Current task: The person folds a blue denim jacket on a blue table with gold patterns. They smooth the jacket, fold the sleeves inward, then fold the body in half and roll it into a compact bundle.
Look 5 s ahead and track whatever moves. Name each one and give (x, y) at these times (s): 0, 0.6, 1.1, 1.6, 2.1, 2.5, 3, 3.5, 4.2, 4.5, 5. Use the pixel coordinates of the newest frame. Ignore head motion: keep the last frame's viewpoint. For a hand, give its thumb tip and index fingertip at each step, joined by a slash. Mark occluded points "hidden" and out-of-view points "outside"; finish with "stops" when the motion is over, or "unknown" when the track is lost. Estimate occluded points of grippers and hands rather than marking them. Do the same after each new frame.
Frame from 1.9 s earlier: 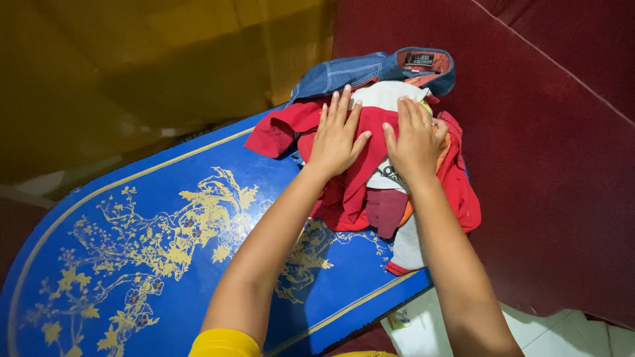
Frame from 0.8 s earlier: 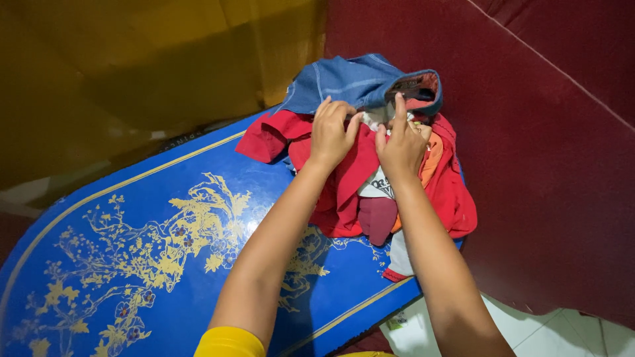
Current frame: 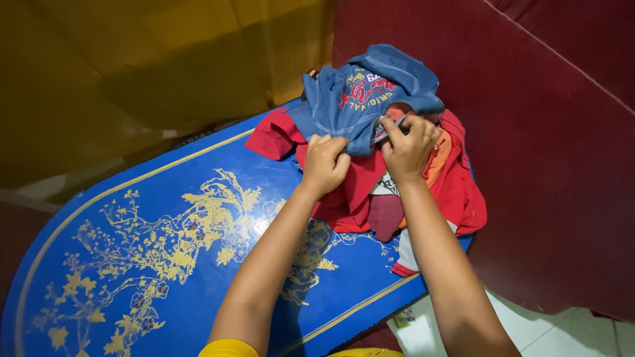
blue denim jacket: (365, 97) (357, 103) (345, 115) (304, 140) (284, 159) (224, 201) (203, 225) (201, 225) (191, 237) (173, 229) (174, 226)
red and white shirt: (361, 174) (361, 174) (398, 81) (369, 113) (352, 125) (339, 139) (346, 136) (355, 132) stops
left hand: (346, 155)/(350, 148) (326, 166)/(325, 146) (263, 183)/(269, 172) (213, 202)/(217, 194) (203, 237)/(200, 222) (159, 282)/(153, 270) (118, 311)/(103, 310) (142, 291)/(105, 290) (154, 251)/(149, 251) (151, 253)/(107, 237) (200, 269)/(178, 249)
right hand: (388, 131)/(381, 119) (382, 136)/(378, 110) (319, 176)/(313, 158) (275, 221)/(263, 182) (289, 196)/(271, 179) (209, 221)/(186, 194) (242, 227)/(228, 207) (258, 208)/(243, 185) (253, 209)/(250, 203) (240, 211)/(221, 183) (243, 204)/(239, 201)

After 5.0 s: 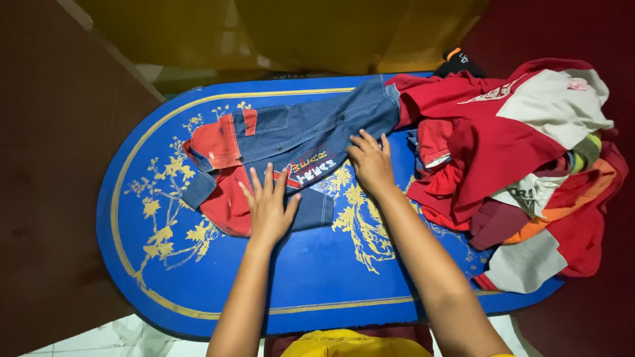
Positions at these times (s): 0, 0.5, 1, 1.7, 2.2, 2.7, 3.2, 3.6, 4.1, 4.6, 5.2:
blue denim jacket: (293, 149) (295, 163) (292, 164) (291, 168) (295, 177) (305, 188) (305, 190) (304, 191) (305, 195) (306, 202) (301, 205)
left hand: (298, 198)/(285, 171) (262, 205)/(263, 195) (249, 199)/(251, 198) (254, 212)/(256, 206) (252, 214)/(253, 210) (258, 215)/(255, 212) (279, 228)/(268, 196) (254, 195)/(246, 179) (276, 209)/(257, 156) (261, 216)/(258, 193) (249, 192)/(255, 168)
right hand: (351, 155)/(347, 150) (352, 155)/(348, 150) (346, 176)/(345, 163) (337, 179)/(337, 173) (354, 183)/(356, 183) (361, 206)/(369, 212) (336, 202)/(338, 173) (342, 182)/(341, 161) (352, 180)/(336, 142) (347, 197)/(340, 156) (351, 210)/(345, 177)

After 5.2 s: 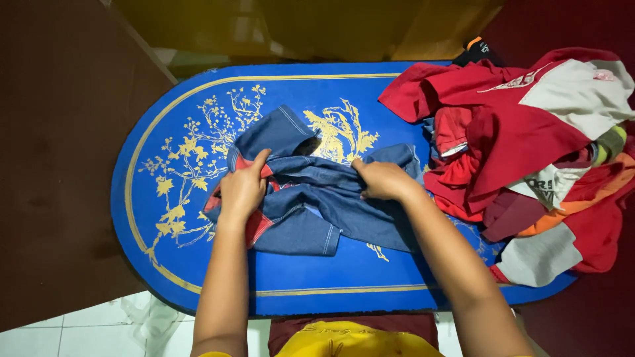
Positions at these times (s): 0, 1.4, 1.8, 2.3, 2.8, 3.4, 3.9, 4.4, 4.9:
blue denim jacket: (313, 190) (308, 137) (308, 142) (303, 147) (307, 166) (305, 167) (304, 168) (306, 172) (307, 174)
left hand: (261, 175)/(268, 151) (249, 155)/(236, 147) (235, 159)/(211, 140) (220, 187)/(232, 173) (230, 224)/(237, 211) (302, 199)/(298, 178) (277, 194)/(261, 172) (271, 192)/(259, 180) (253, 171)/(227, 163)
right hand: (362, 197)/(357, 165) (356, 156)/(361, 154) (356, 155)/(357, 143) (367, 180)/(366, 171) (387, 219)/(383, 206) (313, 206)/(310, 177) (343, 185)/(348, 158) (352, 189)/(356, 168) (352, 161)/(353, 146)

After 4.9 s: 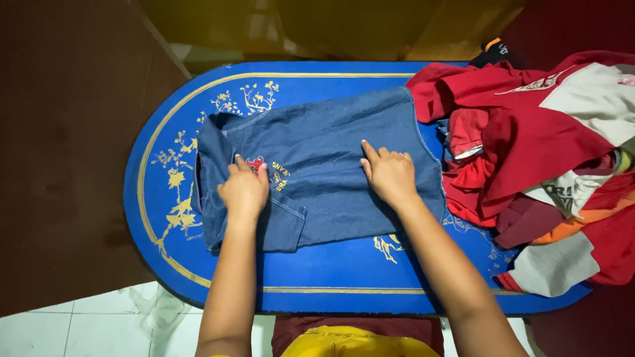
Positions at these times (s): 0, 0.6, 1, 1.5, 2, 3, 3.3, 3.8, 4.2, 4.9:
left hand: (263, 165)/(239, 157) (249, 165)/(245, 157) (258, 162)/(255, 143) (246, 125)/(242, 110) (247, 115)/(245, 110) (188, 113)/(188, 107) (229, 117)/(218, 125) (206, 94)/(202, 93) (217, 106)/(187, 83) (259, 126)/(245, 108)
right hand: (364, 159)/(365, 145) (362, 156)/(372, 152) (360, 130)/(366, 120) (358, 121)/(364, 113) (358, 124)/(363, 113) (360, 125)/(363, 115) (360, 126)/(363, 115) (360, 126)/(363, 115) (360, 127)/(364, 115) (354, 125)/(366, 105)

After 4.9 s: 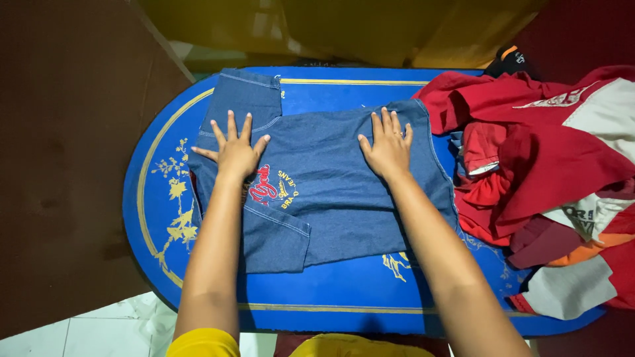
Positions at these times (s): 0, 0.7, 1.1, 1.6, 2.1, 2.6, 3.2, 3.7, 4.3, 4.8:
blue denim jacket: (317, 182) (318, 180) (313, 171) stops
left hand: (262, 137)/(248, 118) (227, 123)/(208, 121) (225, 107)/(221, 101) (314, 148)/(313, 128) (259, 136)/(236, 119) (317, 133)/(315, 113) (291, 131)/(281, 109) (272, 147)/(252, 126) (321, 177)/(320, 155) (257, 189)/(237, 170)
right hand: (361, 137)/(374, 116) (385, 113)/(390, 110) (396, 101)/(399, 98) (319, 146)/(321, 127) (370, 125)/(388, 106) (325, 132)/(330, 110) (348, 129)/(356, 105) (357, 139)/(375, 115) (324, 167)/(328, 144) (394, 175)/(414, 154)

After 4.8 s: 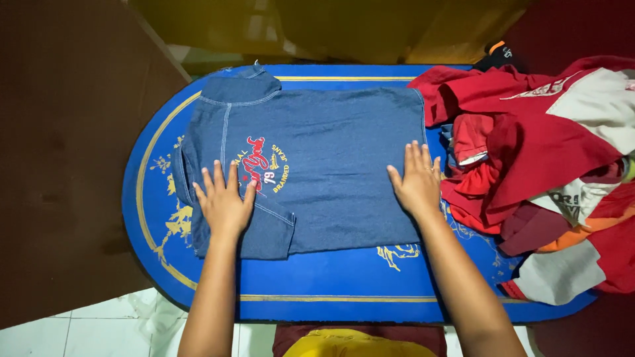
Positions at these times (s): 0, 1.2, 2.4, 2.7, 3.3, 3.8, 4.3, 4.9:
blue denim jacket: (308, 169) (308, 172) (309, 175) (308, 173) (303, 153) stops
left hand: (255, 184)/(235, 165) (257, 221)/(259, 201) (277, 212)/(258, 186) (283, 206)/(258, 177) (279, 175)/(251, 149) (268, 211)/(255, 187) (317, 190)/(312, 168) (261, 187)/(243, 165)
right hand: (389, 168)/(408, 147) (365, 199)/(377, 171) (366, 199)/(374, 171) (361, 197)/(369, 166) (354, 172)/(362, 143) (373, 189)/(391, 161) (321, 191)/(323, 163) (381, 177)/(399, 151)

